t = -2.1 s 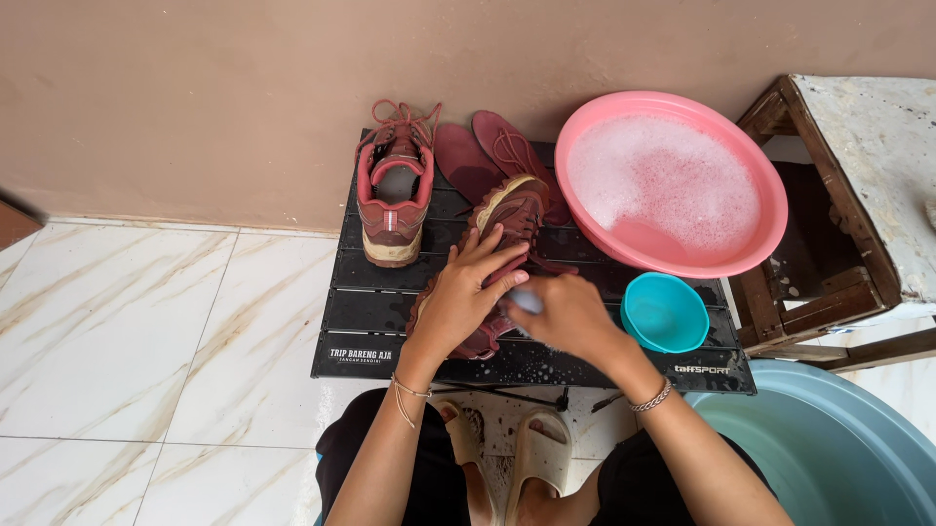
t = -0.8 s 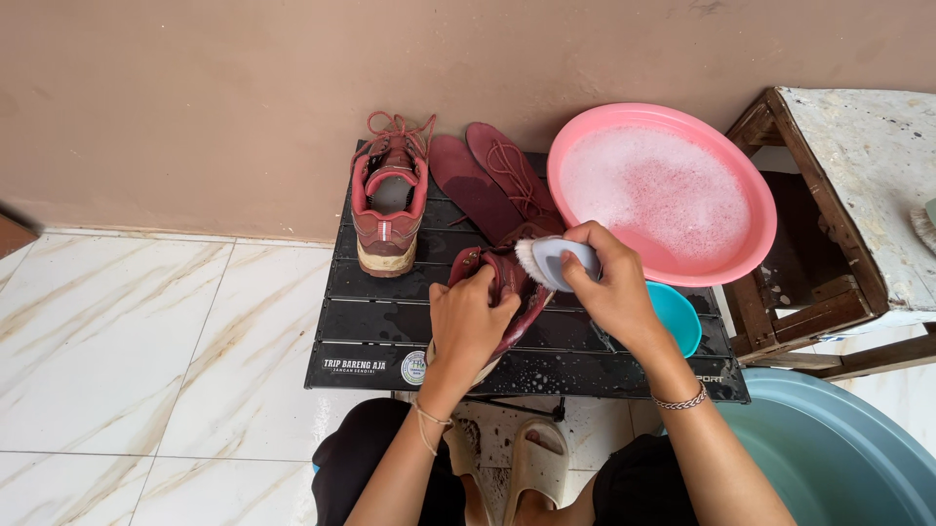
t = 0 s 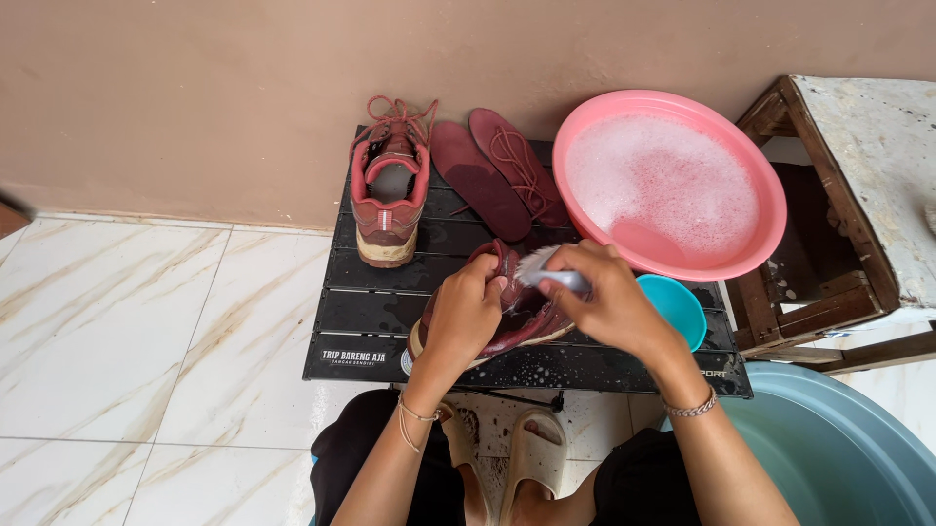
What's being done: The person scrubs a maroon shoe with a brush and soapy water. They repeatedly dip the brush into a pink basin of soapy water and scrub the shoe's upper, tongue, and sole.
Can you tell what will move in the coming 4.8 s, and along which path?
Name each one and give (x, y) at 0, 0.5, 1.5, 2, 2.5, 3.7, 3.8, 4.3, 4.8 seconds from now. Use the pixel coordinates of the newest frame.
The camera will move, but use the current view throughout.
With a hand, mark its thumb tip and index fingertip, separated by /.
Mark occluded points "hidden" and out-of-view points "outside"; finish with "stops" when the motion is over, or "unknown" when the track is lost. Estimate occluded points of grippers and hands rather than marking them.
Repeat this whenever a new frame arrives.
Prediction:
pale blue scrub brush: (550, 275) (543, 278) (549, 282) (550, 279) (556, 263) (532, 288) (536, 284) (583, 257) (574, 282)
left hand: (498, 279)/(505, 273) (502, 274)/(506, 269) (512, 244)/(521, 235) (493, 255)/(501, 243) (502, 265)/(505, 254) (496, 257)/(496, 255) (511, 265)/(501, 254) (531, 270)/(537, 244) (524, 267)/(531, 244)
right hand: (542, 287)/(544, 287) (542, 299)/(547, 295) (538, 296)/(552, 299) (539, 299)/(554, 298) (544, 283)/(555, 282) (517, 311)/(535, 311) (519, 304)/(537, 304) (581, 241)/(583, 251) (565, 264)/(570, 275)

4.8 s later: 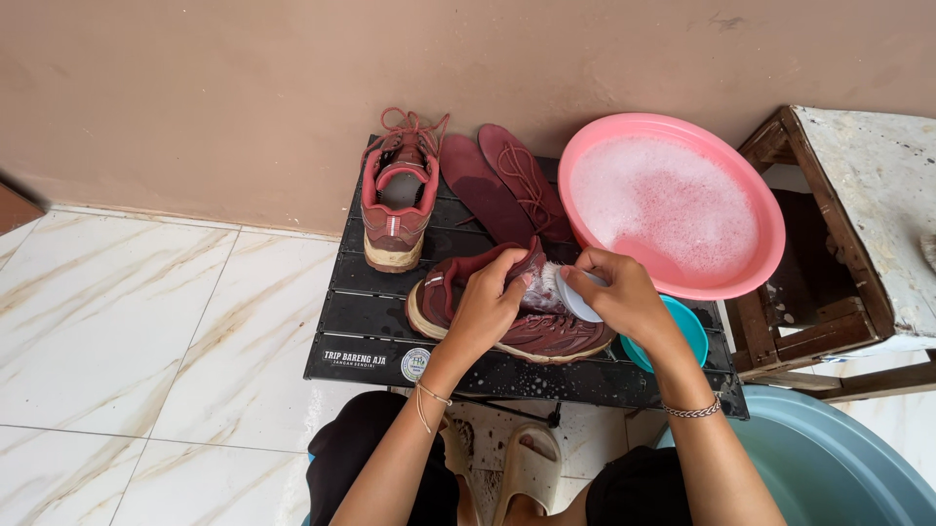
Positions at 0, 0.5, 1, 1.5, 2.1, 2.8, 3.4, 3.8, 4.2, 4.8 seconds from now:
maroon sneaker: (515, 307) (518, 308) (514, 326) (505, 328) (519, 319) stops
pale blue scrub brush: (575, 294) (591, 273) (550, 277) (540, 281) (578, 270) (559, 270) (568, 315) (562, 310) (554, 303) (542, 301)
left hand: (527, 276)/(535, 254) (529, 281)/(540, 259) (525, 294)/(538, 285) (496, 306)/(493, 287) (522, 285)/(520, 259) (521, 281)/(528, 259) (518, 281)/(517, 270) (520, 281)/(519, 270) (520, 282)/(520, 270) (509, 298)/(525, 260)
right hand: (567, 275)/(571, 287) (601, 248)/(595, 257) (543, 291)/(544, 267) (528, 296)/(532, 283) (574, 260)/(581, 259) (546, 264)/(561, 271) (549, 291)/(565, 294) (544, 286)/(559, 290) (542, 280)/(555, 282) (529, 294)/(548, 296)

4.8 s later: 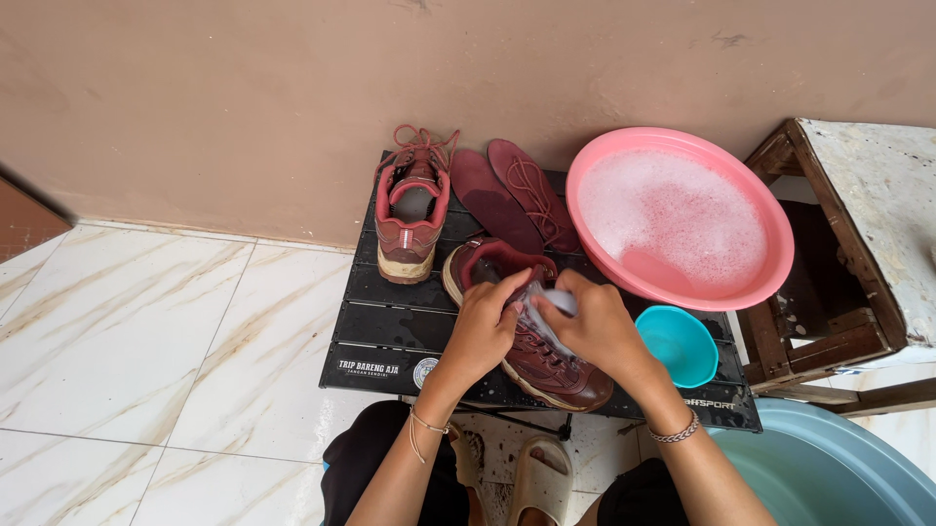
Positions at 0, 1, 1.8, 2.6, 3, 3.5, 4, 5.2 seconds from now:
pale blue scrub brush: (550, 311) (538, 299) (561, 275) (537, 306) (546, 313) (550, 318) (545, 318) (645, 244)
left hand: (518, 308)/(534, 271) (529, 320)/(525, 296) (527, 315)/(530, 292) (523, 321)/(526, 292) (507, 311)/(527, 284) (513, 301)/(529, 289) (512, 303)/(515, 294) (544, 292)/(547, 281)
right hand: (538, 304)/(556, 306) (525, 329)/(530, 329) (537, 295)/(549, 301) (518, 332)/(535, 335) (538, 330)/(550, 330) (539, 315)/(549, 318) (536, 313)/(543, 323) (630, 239)/(637, 243)

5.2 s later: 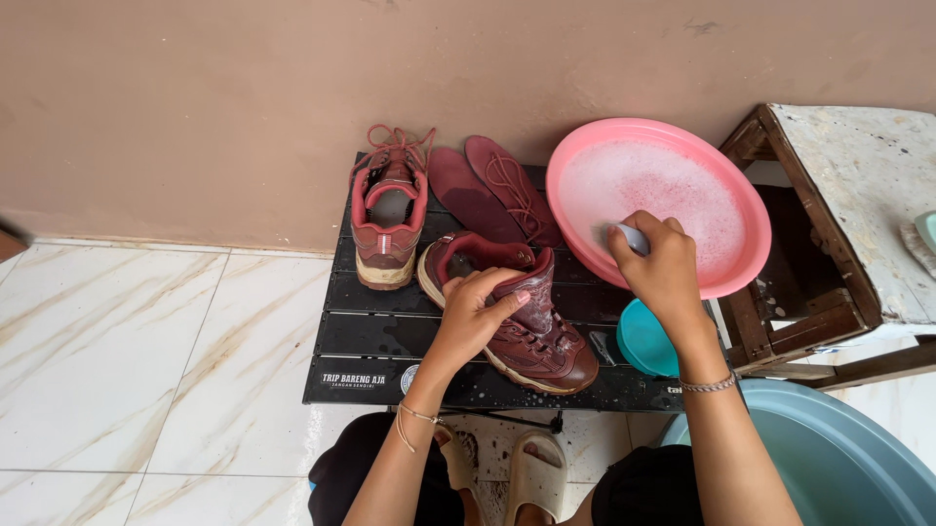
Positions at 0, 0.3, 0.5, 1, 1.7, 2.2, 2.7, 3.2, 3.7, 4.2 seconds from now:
pale blue scrub brush: (627, 238) (548, 294) (553, 314) (539, 302) (533, 306) (539, 308) (534, 305) (557, 301) (550, 302) (547, 304)
left hand: (529, 293)/(531, 281) (516, 287)/(524, 280) (512, 278)/(519, 275) (503, 271)/(517, 271) (494, 265)/(517, 275) (496, 266)/(520, 291) (501, 274)/(521, 284) (523, 275)/(521, 281) (510, 278)/(526, 276) (504, 283)/(520, 284)
right hand: (612, 234)/(619, 237) (540, 299)/(546, 292) (548, 315)/(560, 313) (531, 307)/(545, 309) (523, 309)/(538, 313) (528, 311)/(542, 313) (523, 306)/(535, 304) (549, 283)/(559, 286) (540, 287)/(554, 292) (538, 288)/(549, 297)

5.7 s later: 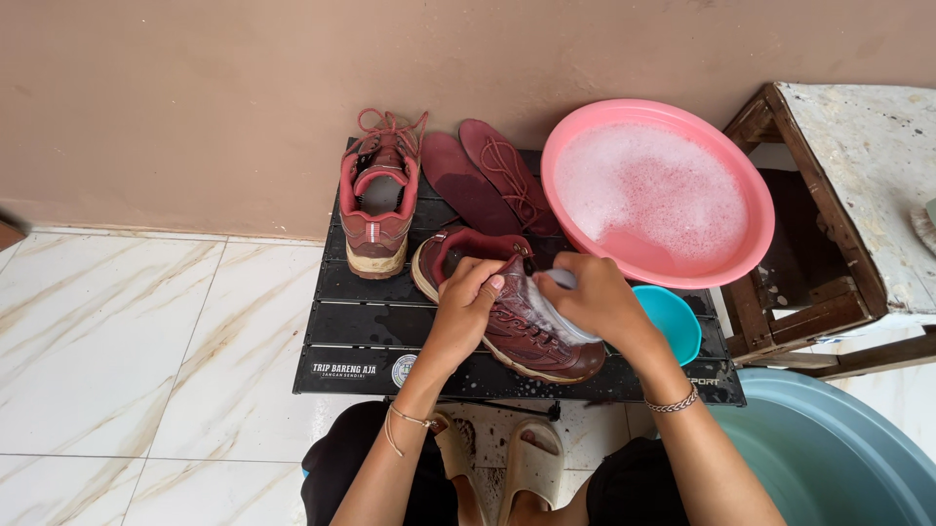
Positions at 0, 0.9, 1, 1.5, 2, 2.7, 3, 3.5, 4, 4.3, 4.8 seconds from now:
pale blue scrub brush: (557, 304) (519, 293) (527, 288) (533, 278) (558, 308) (566, 264) (553, 269) (531, 285) (550, 267) (550, 271) (567, 272)
left hand: (497, 276)/(511, 268) (505, 298)/(514, 272) (504, 302)/(510, 272) (509, 300)/(512, 275) (515, 295)/(517, 271) (518, 297)/(529, 277) (507, 308)/(496, 276) (519, 302)/(513, 284) (517, 304)/(504, 280) (517, 305)/(508, 285) (511, 301)/(487, 283)
right hand: (541, 281)/(555, 286) (502, 293)/(515, 299) (515, 291)/(530, 288) (517, 275)/(532, 276) (537, 289)/(551, 291) (556, 253)/(567, 270) (539, 269)/(558, 271) (519, 288)/(532, 293) (542, 264)/(557, 269) (542, 269)/(554, 277) (557, 260)/(568, 266)

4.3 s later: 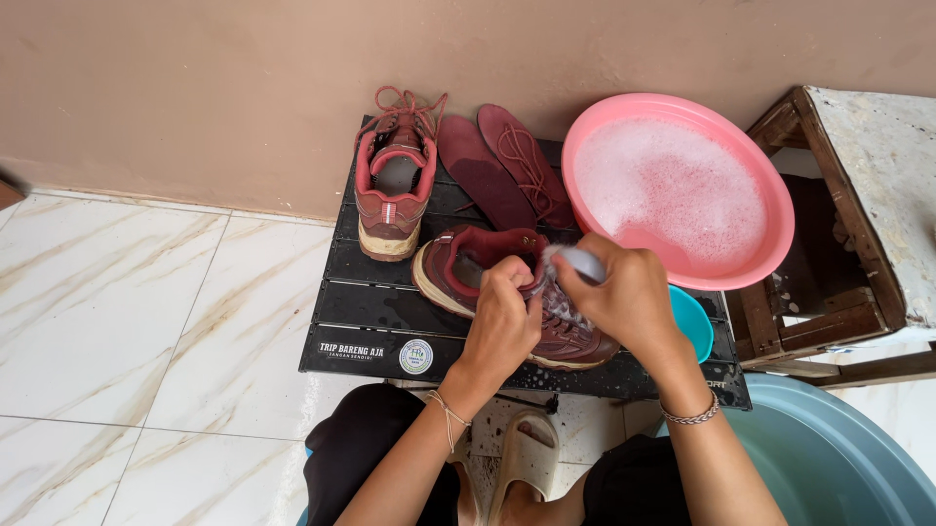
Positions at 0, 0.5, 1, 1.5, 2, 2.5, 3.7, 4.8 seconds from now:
pale blue scrub brush: (572, 264) (588, 266) (545, 280) (536, 293) (556, 302) (565, 301) (559, 281) (577, 310)
left hand: (533, 297)/(527, 275) (528, 292)/(503, 272) (511, 267)/(514, 265) (505, 259)/(519, 261) (508, 259)/(521, 254) (534, 270)/(541, 253) (521, 270)/(526, 254) (521, 275)/(529, 256)
right hand: (564, 261)/(576, 271) (578, 254)/(589, 261) (530, 289)/(542, 289) (523, 298)/(539, 300) (542, 311)/(559, 315) (552, 296)/(564, 299) (554, 253)/(562, 261) (556, 286)/(568, 290)

